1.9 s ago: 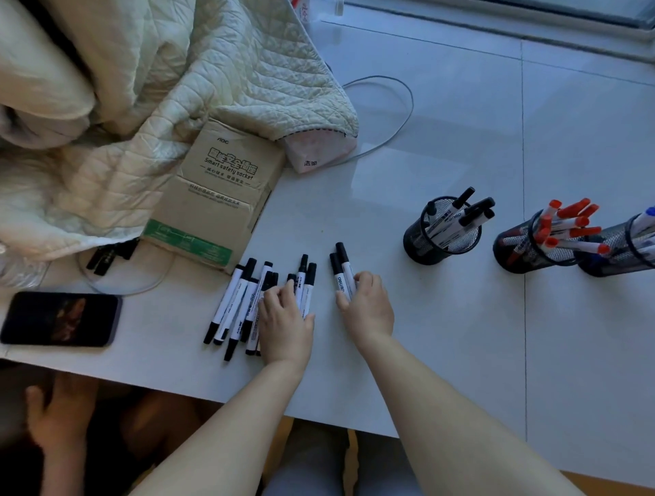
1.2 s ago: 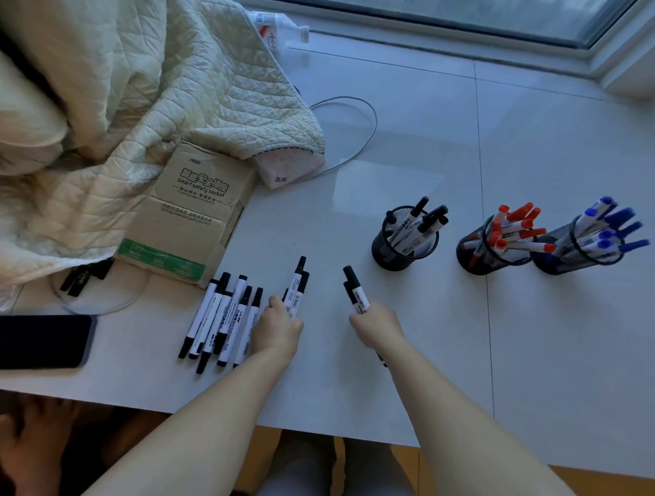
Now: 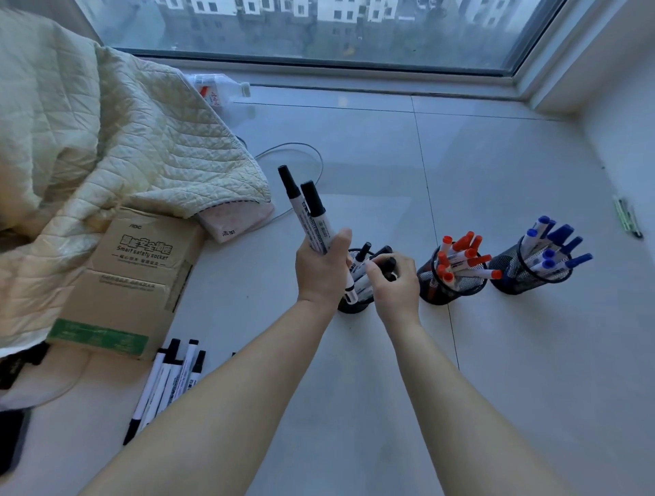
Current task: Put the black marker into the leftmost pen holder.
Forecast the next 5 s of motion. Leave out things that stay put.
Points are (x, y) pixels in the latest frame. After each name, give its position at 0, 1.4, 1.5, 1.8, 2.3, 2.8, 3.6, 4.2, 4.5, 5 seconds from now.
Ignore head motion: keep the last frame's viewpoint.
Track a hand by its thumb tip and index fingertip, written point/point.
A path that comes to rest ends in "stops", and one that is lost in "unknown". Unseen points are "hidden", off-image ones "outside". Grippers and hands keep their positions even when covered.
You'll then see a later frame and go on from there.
bunch of black markers: (377, 274) (385, 278) (384, 279) (382, 281) (379, 282) (372, 299) hidden hidden hidden hidden
bunch of black markers: (320, 235) (349, 275) (349, 272) hidden hidden hidden hidden hidden hidden hidden
bunch of black markers: (152, 393) (152, 393) (152, 393) (152, 393) (152, 393) (152, 393) (200, 386) (223, 385) stops
bunch of black markers: (187, 378) (187, 378) (187, 378) (187, 378) (187, 378) (187, 378) (233, 394) (274, 380) (256, 383) (281, 373)
left hand: (349, 231)/(339, 248) (364, 266)/(344, 260) (361, 258)/(343, 250) (354, 256)/(359, 251) (360, 293)/(356, 266) (262, 355)/(262, 336) (213, 390)/(185, 380) (231, 389)/(210, 387) (224, 384)/(206, 385) (222, 386)/(209, 391)
right hand: (366, 260)/(369, 260) (380, 269)/(375, 272) (380, 268)/(375, 272) (380, 268)/(372, 270) (378, 270)/(371, 269) (315, 339)/(312, 329) (233, 387)/(247, 380) (269, 383)/(283, 375) (241, 364)/(273, 362) (273, 373)/(276, 365)

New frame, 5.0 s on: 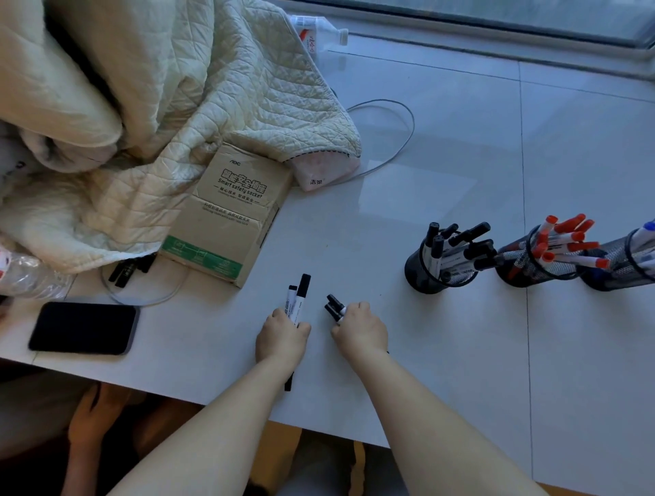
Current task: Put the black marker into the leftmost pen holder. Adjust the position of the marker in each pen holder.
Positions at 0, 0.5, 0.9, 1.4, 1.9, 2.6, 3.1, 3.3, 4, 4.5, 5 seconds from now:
bunch of black markers: (294, 319) (356, 285) (389, 247) (396, 226) (422, 225) (427, 247) (451, 254) hidden hidden hidden hidden
bunch of black markers: (350, 321) (426, 282) (502, 223) (495, 233) (498, 244) hidden hidden hidden hidden hidden hidden
left hand: (298, 321)/(285, 324) (368, 289)/(361, 292) (408, 240)/(399, 250) (414, 210)/(414, 229) (435, 204)/(431, 219) (445, 229)/(424, 220) (469, 241)/(460, 229) (453, 224)/(470, 226) (450, 277)/(424, 242) (431, 258)/(440, 254) (440, 263)/(442, 260)
right hand: (345, 320)/(345, 314) (395, 273)/(418, 283) (477, 205)/(480, 222) (480, 211)/(472, 224) (474, 237)/(483, 229) (471, 241)/(464, 217) (480, 246)/(483, 218) (478, 253)/(482, 222) (479, 277)/(496, 239) (464, 252)/(455, 243) (460, 244)/(456, 236)

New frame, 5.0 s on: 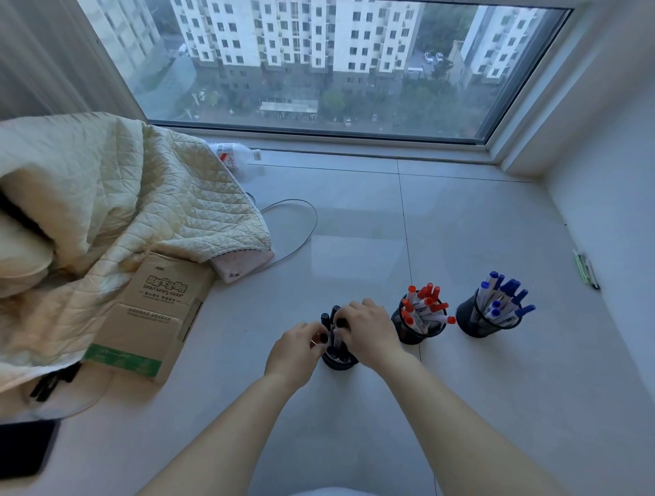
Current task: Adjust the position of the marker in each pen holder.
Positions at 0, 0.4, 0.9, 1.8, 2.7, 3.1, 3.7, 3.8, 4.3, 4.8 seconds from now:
black marker: (326, 340) (301, 316) (263, 312) (302, 332) (334, 345) (341, 349) hidden hidden hidden hidden
black marker: hidden (377, 298) (427, 319) (368, 341) (359, 351) (361, 350) hidden hidden hidden hidden
black marker: hidden hidden hidden hidden hidden hidden hidden hidden (334, 324) (322, 316)
black marker: hidden hidden hidden hidden hidden hidden hidden hidden (360, 346) (387, 342)
left hand: (324, 339)/(327, 335) (282, 298)/(278, 308) (288, 325)/(287, 314) (318, 337)/(319, 338) (334, 340)/(331, 337) (340, 343)/(335, 339) (322, 337)/(320, 321) (328, 332)/(327, 317) (338, 319)/(331, 315) (306, 292)/(304, 299)
right hand: (335, 321)/(335, 314) (405, 282)/(402, 289) (388, 329)/(394, 320) (373, 336)/(377, 330) (369, 350)/(370, 351) (368, 352)/(368, 351) (354, 336)/(366, 340) (353, 335)/(364, 345) (362, 346)/(362, 342) (403, 326)/(398, 331)

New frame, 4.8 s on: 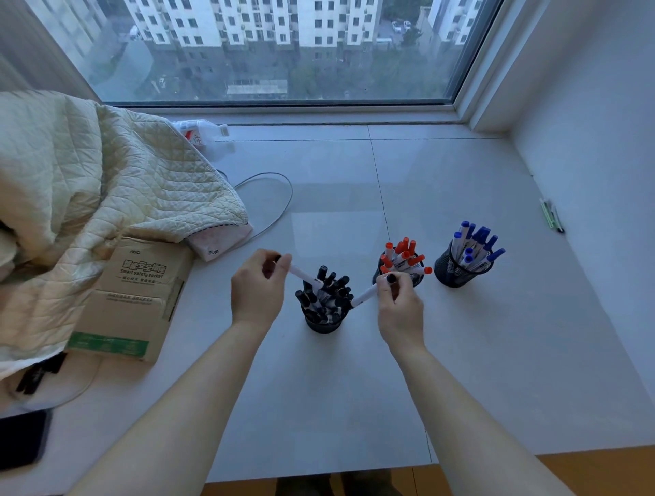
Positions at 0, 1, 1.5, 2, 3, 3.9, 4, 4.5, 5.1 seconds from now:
black marker: (302, 275) (234, 271) (249, 287) (268, 309) (287, 310) (307, 312) (313, 314) (314, 316) hidden
black marker: (367, 294) (380, 294) (370, 300) (359, 301) (342, 305) (338, 305) (339, 305) hidden hidden
left hand: (284, 253)/(283, 261) (268, 280)/(268, 281) (283, 291)/(280, 291) (299, 314)/(294, 308) (299, 306)/(302, 309) (293, 302)/(291, 297) (301, 305)/(299, 302) (312, 313)/(308, 313) (313, 317)/(307, 309)
right hand: (381, 277)/(377, 283) (351, 301)/(349, 295) (349, 306)/(351, 304) (349, 299)/(350, 298) (351, 301)/(347, 289) (346, 308)/(342, 305) (347, 307)/(343, 303) (369, 317)/(358, 314) (410, 296)/(408, 277)

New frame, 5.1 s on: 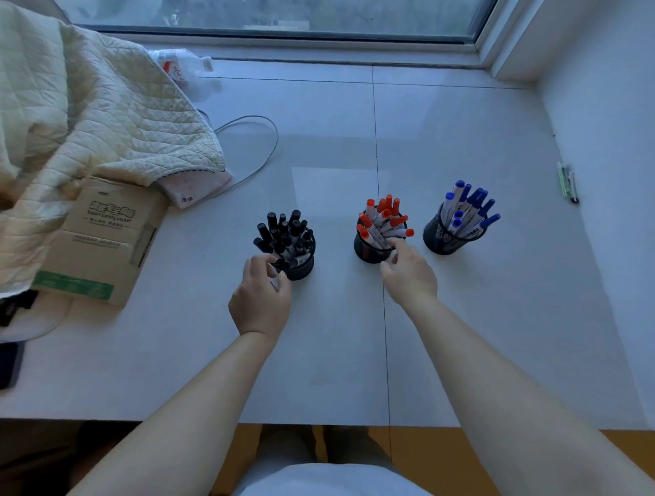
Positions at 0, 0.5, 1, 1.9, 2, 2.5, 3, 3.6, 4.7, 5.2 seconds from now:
mesh pen holder with red markers: (380, 236) (384, 253) (383, 266) stops
red marker: hidden hidden (369, 269) (369, 259) (364, 251) (335, 229) (325, 253) (336, 256) (379, 267) (383, 276)
red marker: hidden hidden hidden (410, 240) (421, 234) (468, 234) (397, 272) (386, 275) (397, 277) (397, 277)
left hand: (276, 273)/(271, 264) (353, 266)/(351, 257) (367, 265)/(362, 261) (350, 252)/(346, 255) (344, 249)/(342, 253) (345, 248)/(354, 241) (346, 258)/(352, 258) (347, 252)/(354, 253) (367, 258)/(371, 259) (377, 274)/(372, 264)
right hand: (387, 259)/(388, 239) (390, 272)/(392, 263) (399, 264)/(400, 258) (422, 230)/(426, 232) (437, 224)/(441, 228) (438, 243)/(439, 235) (406, 268)/(397, 265) (397, 277)/(391, 274) (412, 267)/(410, 265) (412, 271)/(410, 263)

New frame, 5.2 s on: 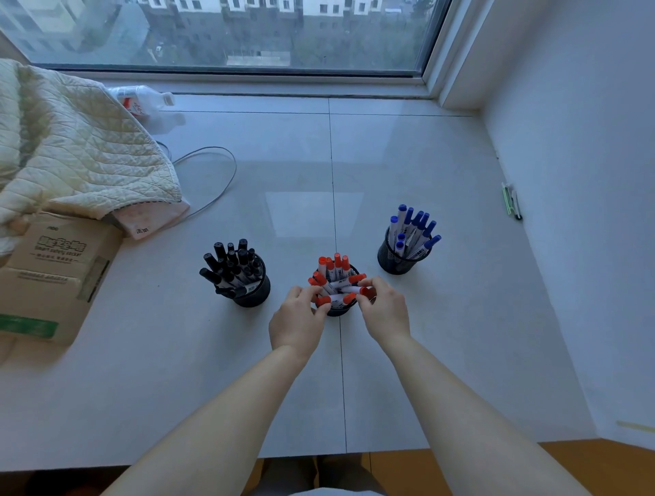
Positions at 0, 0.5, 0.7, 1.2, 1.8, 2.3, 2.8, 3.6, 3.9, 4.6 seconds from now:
red marker: (353, 290) (363, 280) (372, 276) (378, 266) (408, 242) (417, 265) (395, 273) (356, 277) (349, 281) (356, 290)
red marker: hidden (320, 263) (325, 264) (315, 262) (301, 248) (266, 254) (269, 254) (272, 271) (280, 277) (323, 282)
left hand: (325, 298)/(322, 289) (325, 265)/(315, 251) (324, 263)/(321, 258) (315, 249)/(311, 248) (265, 244)/(270, 251) (299, 270)/(298, 256) (298, 266)/(302, 267) (291, 274)/(291, 270) (285, 270)/(294, 271) (317, 276)/(321, 274)
right hand: (359, 293)/(358, 286) (369, 272)/(371, 268) (379, 263)/(384, 262) (396, 257)/(396, 259) (390, 258)/(387, 250) (382, 279)/(380, 271) (368, 273)/(373, 271) (357, 272)/(360, 267) (352, 276)/(355, 272) (359, 287)/(353, 287)

